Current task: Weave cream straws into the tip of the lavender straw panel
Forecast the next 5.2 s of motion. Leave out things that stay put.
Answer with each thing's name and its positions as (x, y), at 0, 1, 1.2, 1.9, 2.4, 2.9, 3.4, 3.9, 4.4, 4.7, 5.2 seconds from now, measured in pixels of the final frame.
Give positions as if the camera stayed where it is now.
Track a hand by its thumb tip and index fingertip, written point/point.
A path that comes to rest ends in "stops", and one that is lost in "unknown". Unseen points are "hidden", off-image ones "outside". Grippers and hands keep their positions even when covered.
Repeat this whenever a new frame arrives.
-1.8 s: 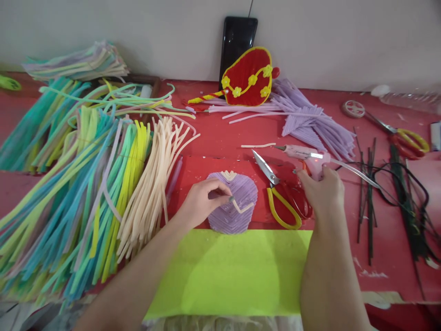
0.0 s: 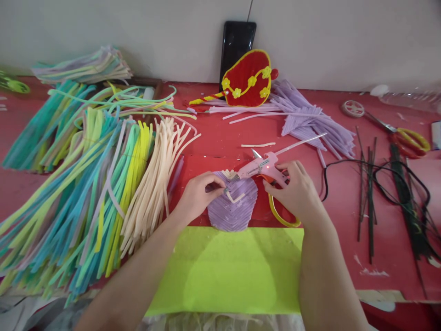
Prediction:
pink hot glue gun: (265, 166) (274, 163) (285, 157) (302, 160) stops
short cream pipe cleaner piece: (234, 200) (233, 201) (234, 201) (235, 200) (233, 192) (231, 182) stops
left hand: (223, 189)/(225, 188) (222, 190)/(225, 189) (222, 190)/(225, 189) (221, 188)/(224, 187) (219, 182)/(221, 181) (219, 173)/(220, 173) (217, 172)/(219, 172) (215, 173)/(218, 164) (232, 202)/(230, 181) stops
right hand: (265, 181)/(275, 172) (272, 178)/(285, 168) (281, 173)/(296, 166) (290, 169)/(307, 168) (265, 172)/(260, 170) (247, 178)/(241, 178) (243, 180)/(237, 180) (238, 181)/(232, 181) (244, 181)/(238, 180) (245, 183)/(238, 174) (243, 184)/(237, 174)

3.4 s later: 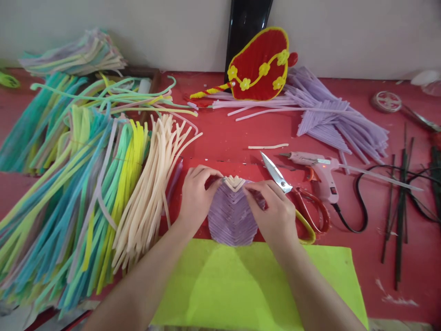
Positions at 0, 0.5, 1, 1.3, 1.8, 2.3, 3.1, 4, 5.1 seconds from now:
left hand: (219, 178)/(222, 179) (217, 180)/(220, 171) (235, 213)/(234, 189) (237, 215)/(238, 190) (236, 214)/(237, 190) (237, 215)/(236, 190) (236, 215)/(239, 191) (237, 217)/(232, 192) (234, 213)/(228, 189)
right hand: (249, 191)/(242, 190) (243, 191)/(236, 190) (250, 192)/(243, 190) (251, 194)/(243, 183) (249, 194)/(242, 182) (250, 193)/(242, 182) (250, 193)/(240, 181) (249, 193)/(239, 181) (245, 191)/(238, 186)

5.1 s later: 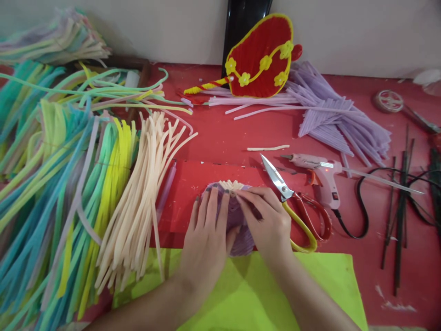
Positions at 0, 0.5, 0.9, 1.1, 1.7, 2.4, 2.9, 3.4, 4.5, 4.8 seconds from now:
left hand: (232, 222)/(226, 195) (233, 223)/(227, 196) (233, 222)/(227, 196) (233, 222)/(228, 195) (232, 219)/(228, 195) (231, 218)/(228, 195) (229, 217)/(227, 195) (230, 217)/(229, 193) (234, 221)/(235, 193) (233, 221)/(235, 193)
right hand: (244, 199)/(236, 193) (240, 198)/(234, 192) (240, 198)/(233, 190) (241, 197)/(232, 186) (241, 197)/(231, 185) (240, 197)/(231, 185) (240, 197)/(231, 185) (242, 197)/(236, 187) (250, 194)/(241, 190) (251, 193)/(242, 190)

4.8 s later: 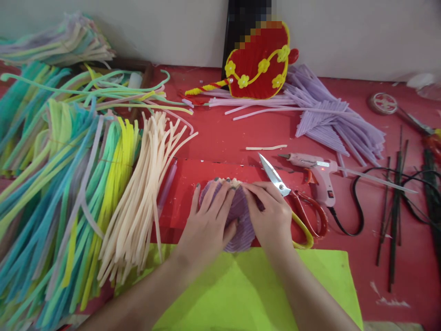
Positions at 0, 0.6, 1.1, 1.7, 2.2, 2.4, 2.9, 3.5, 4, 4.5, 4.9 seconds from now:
short cream pipe cleaner piece: (266, 148) (266, 148) (266, 148) (266, 148) (266, 148) (266, 148) (266, 148) (266, 148) (266, 148) (250, 163) (235, 177)
left hand: (232, 217)/(234, 191) (232, 218)/(236, 192) (230, 214)/(235, 191) (223, 208)/(230, 189) (217, 203)/(220, 184) (217, 204)/(220, 185) (215, 200)/(220, 183) (218, 202)/(223, 183) (231, 212)/(241, 196) (204, 193)/(214, 184) (226, 208)/(229, 182)
right hand: (250, 190)/(241, 188) (249, 190)/(239, 187) (245, 192)/(237, 185) (239, 194)/(236, 185) (238, 194)/(236, 185) (238, 194)/(236, 185) (237, 194)/(236, 185) (250, 194)/(241, 188) (274, 178)/(267, 172) (254, 144)/(248, 147) (246, 211)/(239, 210)

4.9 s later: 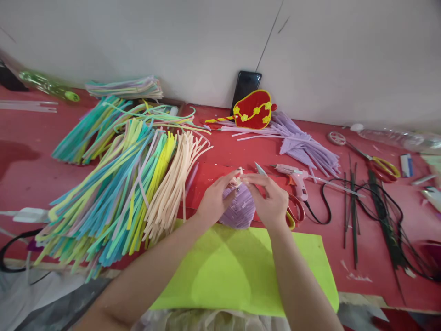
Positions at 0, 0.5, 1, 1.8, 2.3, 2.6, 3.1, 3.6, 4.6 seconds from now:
short cream pipe cleaner piece: (240, 174) (230, 178) (230, 178) (241, 193) (242, 181) (241, 181) (241, 183) (242, 194) (243, 194)
left hand: (235, 190)/(237, 173) (236, 183)/(233, 181) (237, 184)/(233, 179) (247, 197)/(245, 198) (240, 190)/(236, 179) (238, 185)/(234, 181) (239, 185)/(234, 184) (248, 201)/(243, 198) (241, 189)/(233, 187)
right hand: (249, 182)/(246, 180) (248, 186)/(249, 187) (243, 185)/(242, 183) (248, 185)/(238, 189) (252, 181)/(247, 183) (247, 184)/(243, 188) (247, 184)/(243, 187) (247, 189)/(245, 194) (249, 189)/(245, 193)

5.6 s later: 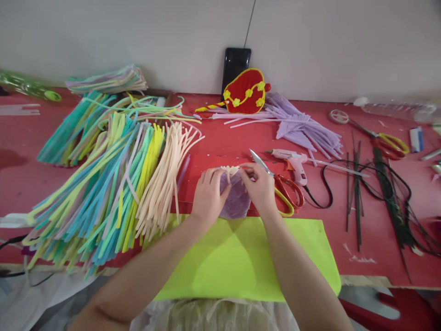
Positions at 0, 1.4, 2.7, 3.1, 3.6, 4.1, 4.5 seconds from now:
short cream pipe cleaner piece: (231, 177) (232, 178) (231, 178) (232, 176) (234, 174) (236, 172) (230, 159)
left hand: (227, 184)/(229, 174) (227, 184)/(228, 174) (236, 201)/(234, 182) (234, 194)/(235, 179) (230, 174)/(236, 169) (234, 177)/(233, 177) (229, 163)/(229, 162)
right hand: (241, 170)/(239, 168) (241, 172)/(238, 168) (247, 167)/(244, 167) (250, 166)/(244, 169) (251, 166)/(244, 171) (252, 164)/(246, 168) (248, 164)/(243, 168)

